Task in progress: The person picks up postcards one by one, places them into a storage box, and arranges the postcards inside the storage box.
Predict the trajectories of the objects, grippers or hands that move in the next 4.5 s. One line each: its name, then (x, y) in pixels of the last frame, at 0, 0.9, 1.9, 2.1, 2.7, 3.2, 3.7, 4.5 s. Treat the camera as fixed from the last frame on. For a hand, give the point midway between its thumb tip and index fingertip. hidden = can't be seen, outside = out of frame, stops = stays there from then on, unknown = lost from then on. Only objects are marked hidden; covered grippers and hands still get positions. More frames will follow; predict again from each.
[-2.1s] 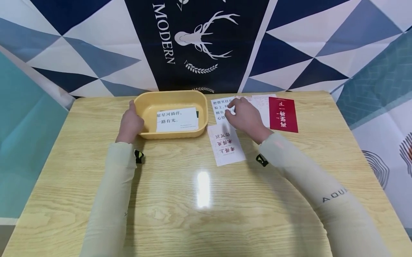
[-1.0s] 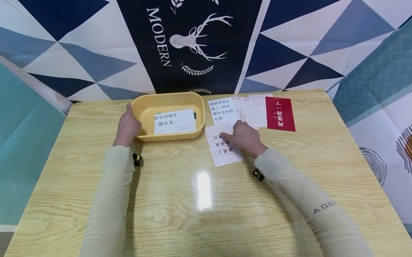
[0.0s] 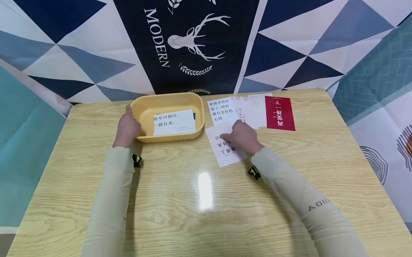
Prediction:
white postcard with bold red characters: (226, 144) (230, 143) (232, 142) (233, 142) (236, 141) (238, 136) (242, 132) (245, 128)
right hand: (235, 135) (237, 134) (241, 134) (240, 135) (243, 129) (249, 119) (252, 114) (253, 111)

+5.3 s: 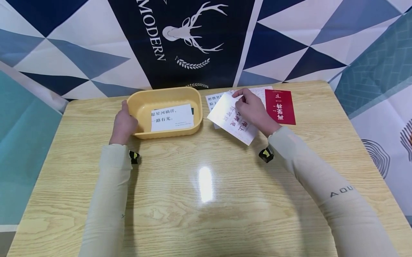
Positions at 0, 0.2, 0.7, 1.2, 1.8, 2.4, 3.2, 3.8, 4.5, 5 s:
white postcard with bold red characters: (234, 119) (233, 118) (233, 118) (231, 117) (228, 116) (222, 112) (209, 108) (201, 106) (191, 104) (184, 103)
right hand: (243, 99) (242, 98) (241, 98) (238, 97) (233, 96) (224, 92) (208, 88) (198, 86) (187, 84) (178, 85)

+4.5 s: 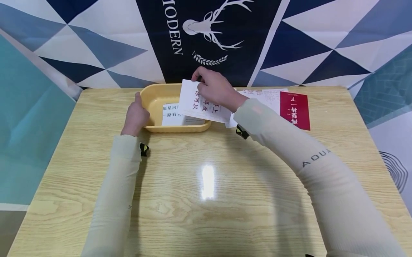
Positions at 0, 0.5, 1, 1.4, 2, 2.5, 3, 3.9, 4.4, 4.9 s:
white postcard with bold red characters: (206, 101) (199, 100) (194, 102) (190, 101) (188, 102) (184, 104) (183, 108) (182, 114) stops
right hand: (203, 81) (194, 81) (189, 84) (185, 84) (182, 85) (179, 87) (178, 93) (178, 102) (180, 103) (180, 107)

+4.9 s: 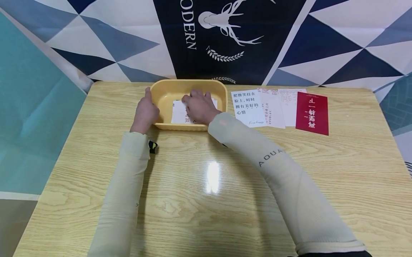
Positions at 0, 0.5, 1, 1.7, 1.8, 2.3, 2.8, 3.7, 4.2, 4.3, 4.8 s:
right hand: (191, 105) (195, 111) (195, 111) (202, 95) (204, 93) (216, 86) (243, 81) (291, 87) (311, 91) (314, 92) (329, 98)

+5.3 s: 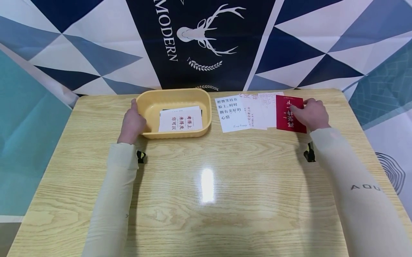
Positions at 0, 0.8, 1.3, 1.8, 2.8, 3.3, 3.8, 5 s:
red postcard with white characters: (291, 114) (290, 114) (291, 114) (290, 115) hidden hidden (292, 114) (279, 113)

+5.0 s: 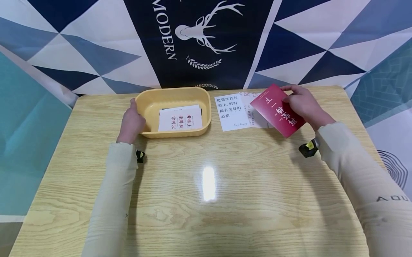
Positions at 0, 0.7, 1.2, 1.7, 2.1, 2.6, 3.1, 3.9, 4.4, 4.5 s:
red postcard with white characters: (279, 111) (275, 110) (268, 108) (261, 108) (257, 108) (250, 106) (242, 103) (227, 102) (216, 100) (215, 101)
right hand: (289, 92) (282, 90) (275, 89) (266, 90) (261, 89) (253, 88) (245, 86) (227, 86) (214, 84) (212, 85)

